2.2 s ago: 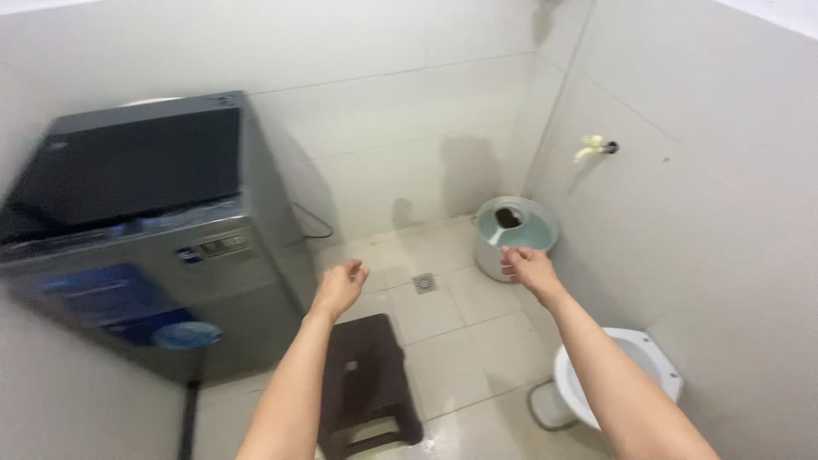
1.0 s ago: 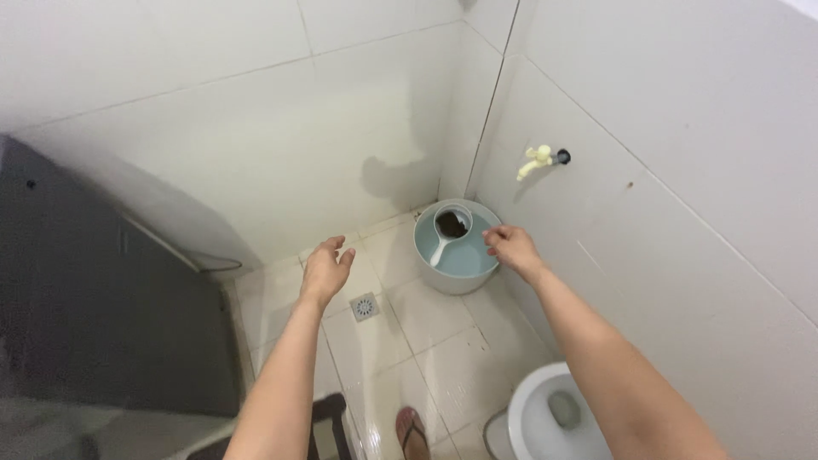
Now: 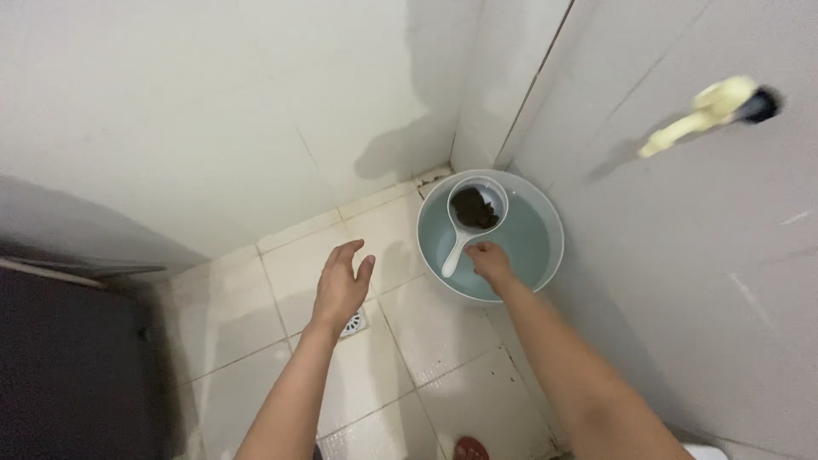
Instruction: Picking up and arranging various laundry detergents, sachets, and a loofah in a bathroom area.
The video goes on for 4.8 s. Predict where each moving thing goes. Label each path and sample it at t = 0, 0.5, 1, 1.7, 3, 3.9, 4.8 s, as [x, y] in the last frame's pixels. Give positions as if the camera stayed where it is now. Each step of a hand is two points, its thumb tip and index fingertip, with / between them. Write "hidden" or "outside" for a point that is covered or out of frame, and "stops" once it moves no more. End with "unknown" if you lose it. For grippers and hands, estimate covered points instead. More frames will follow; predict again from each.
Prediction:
white plastic dipper with dark scrubber: [477, 208] [493, 192] [491, 198] [470, 246] outside outside outside
left hand: [369, 257]/[359, 241] [373, 239]/[362, 225] [358, 231]/[340, 213] [306, 343]/[272, 318] outside outside outside
right hand: [466, 246]/[471, 251] [457, 230]/[460, 239] [478, 221]/[478, 229] [492, 309]/[503, 321] outside outside outside

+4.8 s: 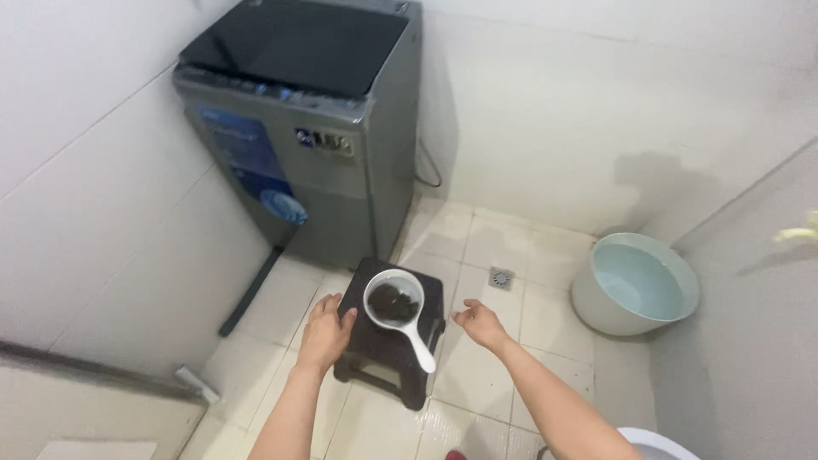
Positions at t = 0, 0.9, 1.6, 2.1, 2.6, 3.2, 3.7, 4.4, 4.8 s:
left hand: [352, 310]/[337, 293] [514, 157]/[502, 136] [621, 106]/[613, 87] [701, 22]/[698, 1] outside outside outside outside [652, 11]/outside
right hand: [453, 315]/[467, 302] [615, 160]/[613, 159] [759, 82]/[756, 83] outside outside outside outside outside outside

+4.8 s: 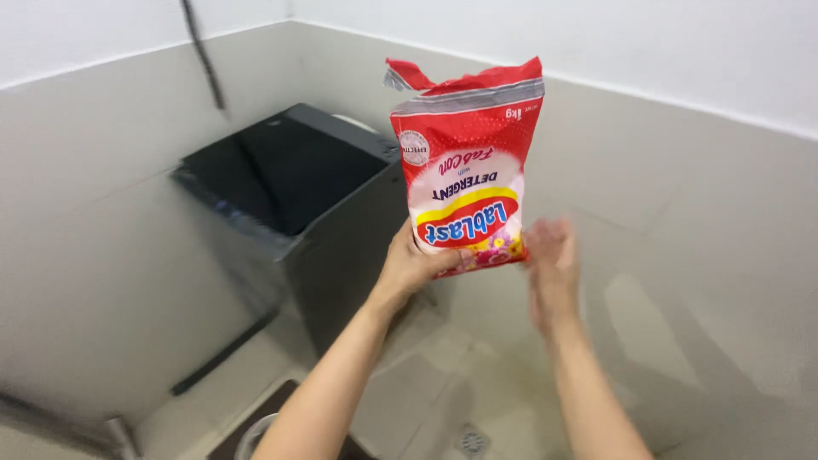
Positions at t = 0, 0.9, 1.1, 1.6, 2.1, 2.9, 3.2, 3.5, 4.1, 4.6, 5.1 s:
red Lablast detergent bag: [467, 172] [390, 281] [380, 300] [327, 400] outside outside outside outside outside stops
left hand: [469, 255]/[449, 216] [314, 362]/[307, 302] [282, 348]/[280, 317] [202, 379]/[215, 361] outside/[110, 445] outside outside outside outside outside outside
right hand: [535, 235]/[559, 218] [389, 351]/[383, 317] [391, 362]/[388, 330] [344, 453]/[355, 423] outside outside outside outside outside outside outside

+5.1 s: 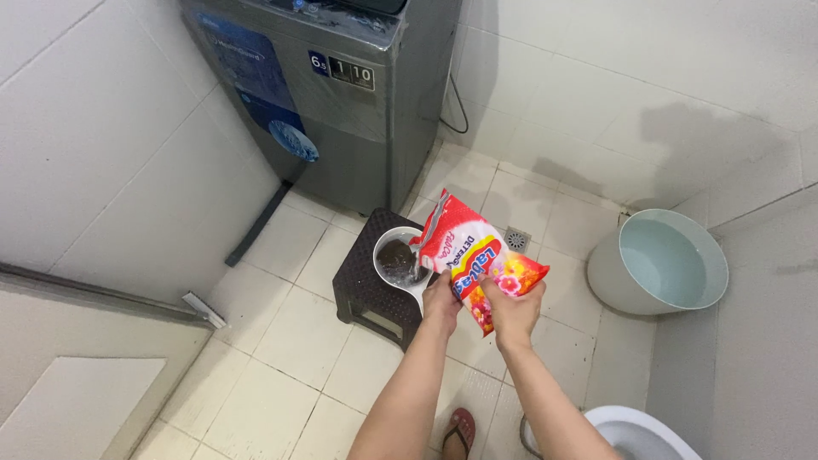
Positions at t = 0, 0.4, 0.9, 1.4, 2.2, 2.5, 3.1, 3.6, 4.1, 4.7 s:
red Lablast detergent bag: [474, 256] [474, 259] [479, 257] [479, 260] [489, 257] [492, 256] [507, 228] [596, 139] [731, 12] outside
left hand: [446, 270]/[455, 271] [449, 271]/[457, 272] [441, 271]/[447, 271] [440, 269]/[445, 261] [446, 257]/[454, 254] [452, 247]/[457, 242] [511, 215]/[469, 189] [663, 141]/[563, 98] outside outside
right hand: [482, 277]/[519, 273] [485, 278]/[520, 274] [487, 278]/[519, 271] [490, 281]/[517, 270] [497, 276]/[522, 267] [507, 276]/[523, 271] [525, 266]/[502, 253] [604, 190]/[581, 180] [740, 74]/[699, 62] [812, 12]/[755, 25]

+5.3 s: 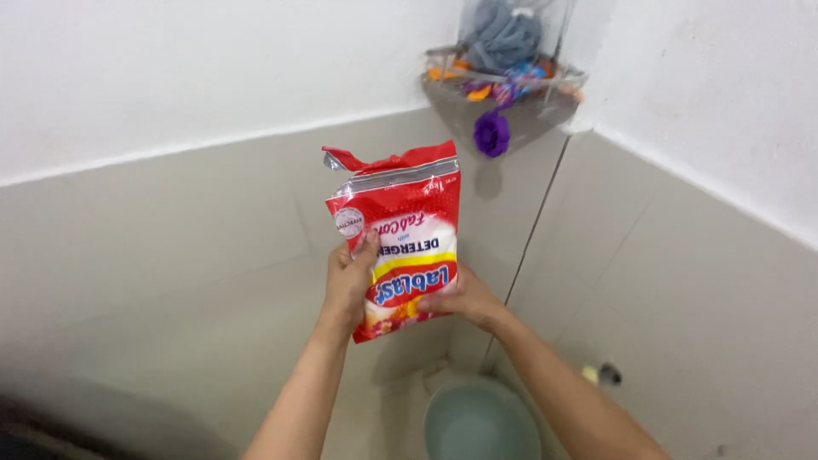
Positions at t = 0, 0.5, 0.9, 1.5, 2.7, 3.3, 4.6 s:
red Lablast detergent bag: [400, 243] [464, 175] [474, 179] [307, 253] outside outside outside
left hand: [374, 231]/[389, 237] [454, 181]/[446, 167] [450, 198]/[450, 191] [264, 251]/[279, 257] outside outside unknown
right hand: [419, 307]/[415, 277] [465, 229]/[471, 215] [479, 223]/[476, 207] [339, 281]/[333, 266] outside outside outside

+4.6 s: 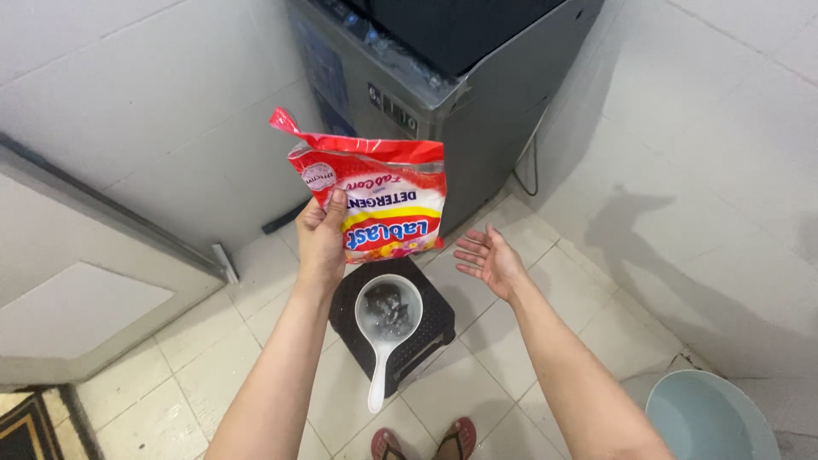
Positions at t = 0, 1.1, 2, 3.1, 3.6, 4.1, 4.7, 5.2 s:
white plastic dipper with dark scrubber: [389, 313] [389, 313] [453, 267] [554, 222] [554, 222] [581, 207] [614, 176] [617, 165]
dark brown plastic stool: [391, 319] [398, 290] [439, 278] [525, 239] [532, 231] [548, 221] [581, 190] [588, 179]
red Lablast detergent bag: [376, 198] [362, 180] [385, 179] [483, 134] [481, 139] [473, 135] [516, 123] [545, 99]
left hand: [339, 191]/[350, 185] [334, 175]/[343, 169] [360, 173]/[368, 167] [465, 125]/[469, 124] [465, 131]/[471, 131] [457, 128]/[463, 128] [502, 113]/[506, 113] [534, 91]/[536, 93]
right hand: [490, 223]/[466, 232] [456, 286]/[470, 303] [496, 277]/[498, 275] [591, 251]/[581, 251] [525, 268]/[507, 276] [538, 248]/[528, 253] [570, 217]/[562, 221] [578, 207]/[569, 208]

